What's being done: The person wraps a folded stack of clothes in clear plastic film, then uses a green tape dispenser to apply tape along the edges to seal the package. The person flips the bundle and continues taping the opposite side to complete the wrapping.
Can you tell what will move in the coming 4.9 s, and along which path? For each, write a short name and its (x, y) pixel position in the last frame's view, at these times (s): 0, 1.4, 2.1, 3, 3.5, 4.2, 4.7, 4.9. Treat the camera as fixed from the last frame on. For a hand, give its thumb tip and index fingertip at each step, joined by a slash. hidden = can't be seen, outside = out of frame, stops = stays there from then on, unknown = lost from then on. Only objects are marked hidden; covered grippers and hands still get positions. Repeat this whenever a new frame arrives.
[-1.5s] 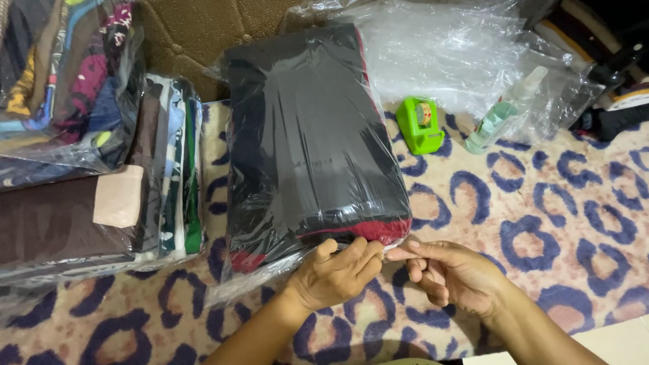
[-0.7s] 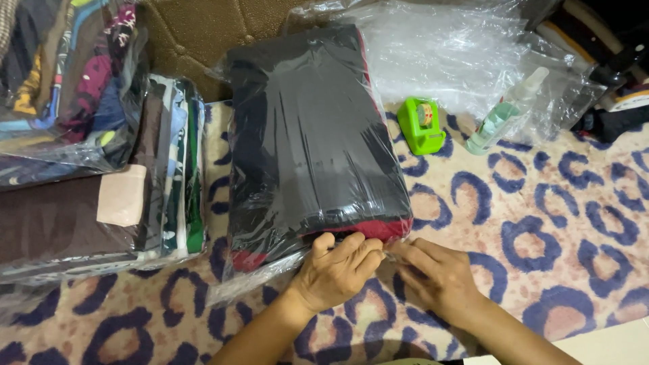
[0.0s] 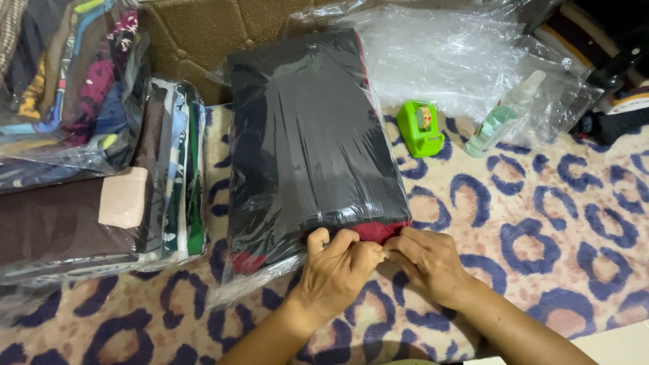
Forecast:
left hand: (383, 246)/(369, 260) (359, 245)/(372, 257) (372, 244)/(384, 252) (377, 234)/(368, 257) (380, 243)/(370, 196) stops
right hand: (385, 247)/(388, 249) (384, 254)/(386, 251) (397, 253)/(396, 248) (386, 248)/(393, 247) (392, 239)/(411, 226) (435, 133)/(435, 137) (439, 132)/(435, 136) (439, 144)/(438, 146)

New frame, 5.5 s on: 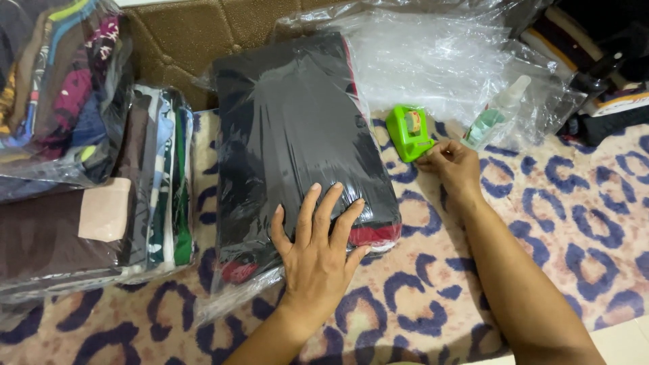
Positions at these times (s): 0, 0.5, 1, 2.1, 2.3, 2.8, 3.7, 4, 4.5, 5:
black and red folded clothes in clear plastic: (298, 154) (300, 155) (300, 156) (300, 157) (300, 157) (297, 157) (292, 163) (295, 165) (292, 164) (295, 183)
left hand: (368, 248)/(359, 206) (366, 246)/(360, 206) (367, 246)/(361, 206) (377, 240)/(360, 207) (377, 241)/(360, 206) (338, 278)/(330, 260) (246, 287)/(249, 285) (266, 295)/(257, 290) (263, 291)/(245, 283) (267, 321)/(255, 339)
right hand: (428, 152)/(429, 152) (387, 269)/(388, 264) (384, 258)/(384, 248) (375, 253)/(402, 216) (377, 254)/(401, 213) (393, 260)/(400, 246) (277, 280)/(266, 276) (273, 281)/(270, 285) (260, 282)/(264, 285) (269, 347)/(282, 323)

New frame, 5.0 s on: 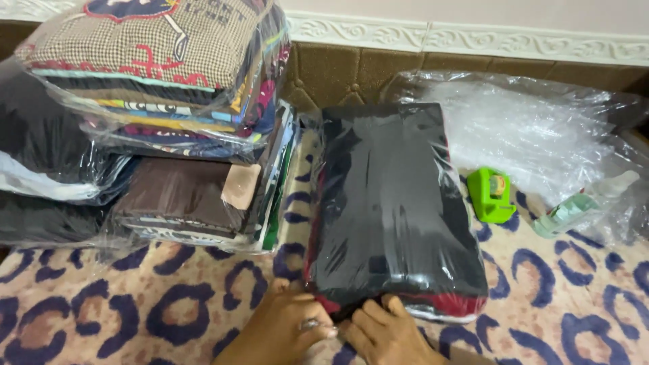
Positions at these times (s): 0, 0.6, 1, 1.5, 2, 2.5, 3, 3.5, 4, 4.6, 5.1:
black and red folded clothes in clear plastic: (391, 208) (393, 216) (392, 214) (394, 216) (395, 216) (394, 216) (394, 208) (392, 186) stops
left hand: (336, 322)/(319, 336) (349, 164)/(328, 144) (342, 166)/(325, 150) (349, 170)/(326, 153) (365, 134)/(332, 114) (349, 139)/(316, 127) (355, 132)/(329, 124) (352, 101)/(328, 101) (362, 130)/(343, 129) (338, 276)/(314, 236) (329, 289)/(335, 287)
right hand: (340, 345)/(347, 330) (424, 142)/(442, 124) (430, 144)/(444, 125) (431, 145)/(444, 128) (415, 132)/(427, 110) (423, 135)/(439, 115) (422, 125)/(440, 105) (414, 103)/(433, 84) (420, 117)/(439, 98) (469, 222)/(485, 192) (362, 283)/(365, 273)

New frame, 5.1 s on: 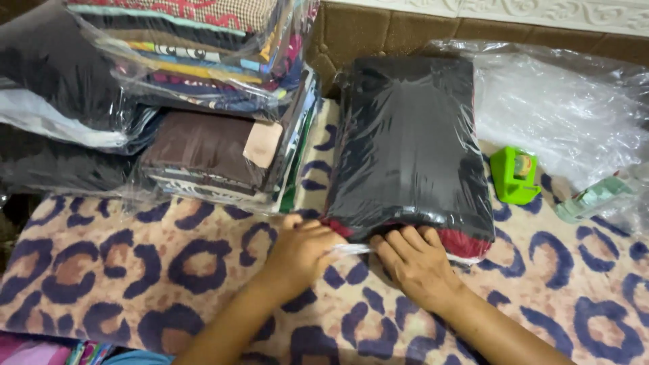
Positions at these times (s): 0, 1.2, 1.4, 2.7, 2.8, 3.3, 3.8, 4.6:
left hand: (337, 253)/(344, 252) (307, 261)/(292, 256) (255, 230)/(264, 230) (364, 250)/(359, 254) (360, 248)/(357, 255) (365, 245)/(358, 257) (352, 267)/(343, 260) (364, 257)/(341, 255)
right hand: (370, 248)/(374, 239) (375, 241)/(376, 242) (378, 241)/(378, 243) (389, 259)/(390, 246) (389, 253)/(388, 243) (388, 250)/(389, 249) (375, 250)/(381, 247) (375, 250)/(380, 248)

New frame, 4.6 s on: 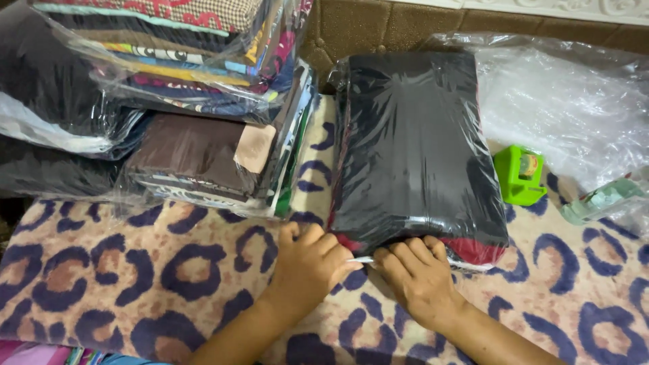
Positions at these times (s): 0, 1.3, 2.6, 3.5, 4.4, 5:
left hand: (362, 264)/(337, 262) (335, 259)/(323, 268) (316, 253)/(316, 275) (329, 268)/(329, 274) (330, 270)/(348, 246) (347, 254)/(332, 276)
right hand: (373, 259)/(378, 256) (353, 271)/(345, 254) (348, 251)/(347, 254) (337, 265)/(333, 275) (353, 277)/(341, 268) (367, 273)/(365, 288)

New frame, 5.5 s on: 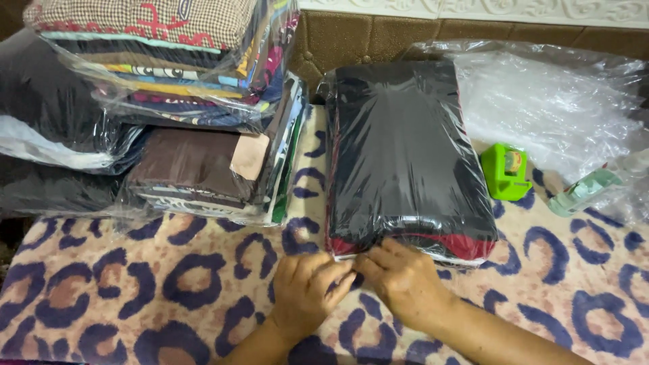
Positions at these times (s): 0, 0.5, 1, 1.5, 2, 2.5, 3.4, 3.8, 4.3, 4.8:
left hand: (354, 271)/(344, 264) (356, 255)/(353, 271) (365, 269)/(371, 265) (359, 254)/(363, 259) (365, 258)/(358, 259) (357, 258)/(357, 259) stops
right hand: (356, 267)/(358, 264) (363, 244)/(372, 257) (377, 256)/(381, 263) (374, 261)/(371, 253) (377, 253)/(375, 254) (486, 199)/(496, 202) (521, 176)/(526, 182) (529, 189)/(524, 192) (522, 198)/(520, 202) (521, 194)/(520, 198)

